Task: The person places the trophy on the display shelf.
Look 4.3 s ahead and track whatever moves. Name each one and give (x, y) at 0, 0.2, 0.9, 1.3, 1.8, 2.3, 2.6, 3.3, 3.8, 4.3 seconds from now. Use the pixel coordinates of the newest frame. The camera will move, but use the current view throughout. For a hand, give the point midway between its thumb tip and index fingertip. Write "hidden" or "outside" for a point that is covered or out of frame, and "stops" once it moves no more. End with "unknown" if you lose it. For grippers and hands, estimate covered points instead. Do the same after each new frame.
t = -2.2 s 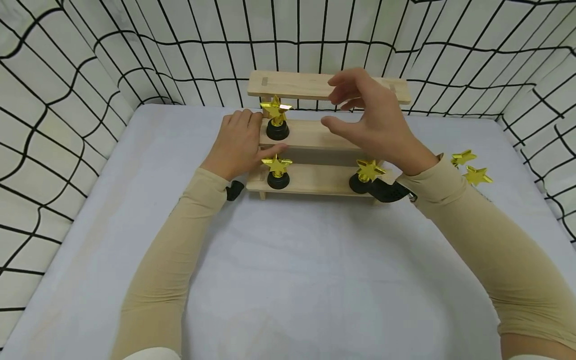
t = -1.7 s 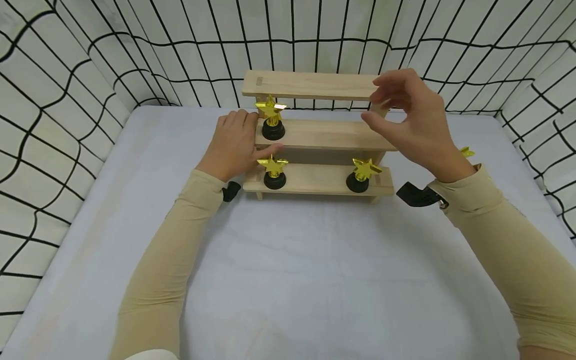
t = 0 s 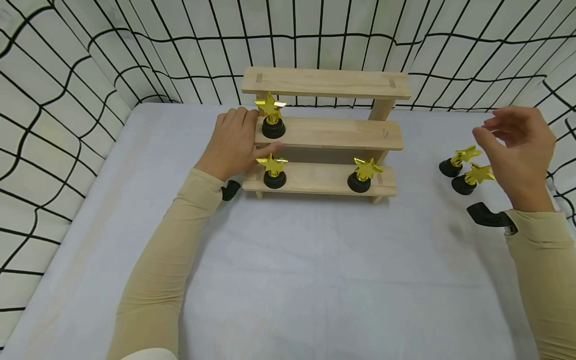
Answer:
right hand: (470, 121) (475, 124) (477, 149) (466, 161) (463, 167) (461, 172) (459, 177) (456, 181) stops

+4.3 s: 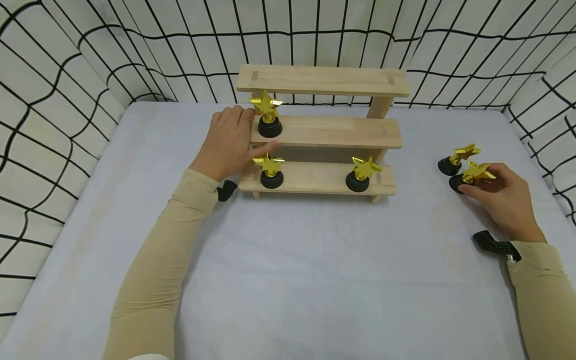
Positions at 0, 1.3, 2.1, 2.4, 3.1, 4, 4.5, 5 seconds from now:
gold star trophy with black base: (470, 177) (484, 163) (471, 150) (465, 146) (447, 138) (418, 131) (396, 129) (379, 124)
right hand: (453, 181) (466, 168) (454, 156) (449, 151) (430, 146) (403, 138) (384, 135) (365, 130)

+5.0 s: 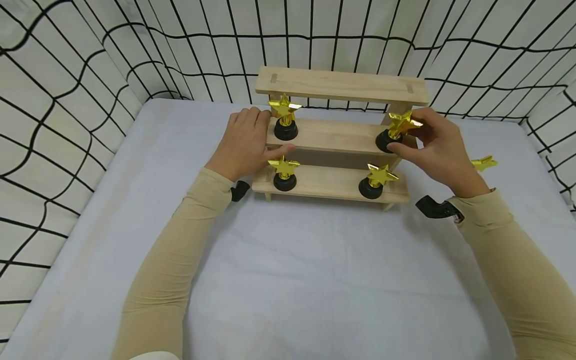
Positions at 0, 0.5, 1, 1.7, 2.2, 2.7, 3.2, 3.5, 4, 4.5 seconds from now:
right hand: (382, 136) (373, 132) (374, 132) (426, 126) (465, 131) (479, 141) (477, 151) (477, 155) (467, 165) (462, 170)

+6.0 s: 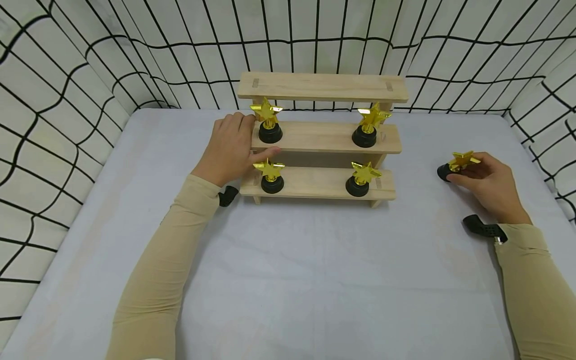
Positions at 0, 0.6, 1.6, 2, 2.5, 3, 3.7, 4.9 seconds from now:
gold star trophy with black base: (455, 166) (456, 165) (459, 162) (464, 160) (468, 158) (468, 148) (451, 125) (416, 76)
right hand: (439, 170) (438, 171) (442, 166) (446, 163) (450, 162) (448, 154) (434, 134) (399, 84)

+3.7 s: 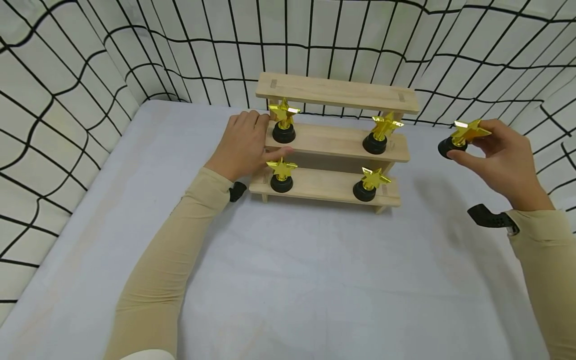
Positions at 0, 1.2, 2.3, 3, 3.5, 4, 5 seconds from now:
gold star trophy with black base: (460, 138) (433, 89) (380, 70) (359, 72) (350, 73) (346, 74) (341, 76)
right hand: (441, 145) (413, 95) (364, 73) (343, 77) (334, 78) (329, 77) (326, 82)

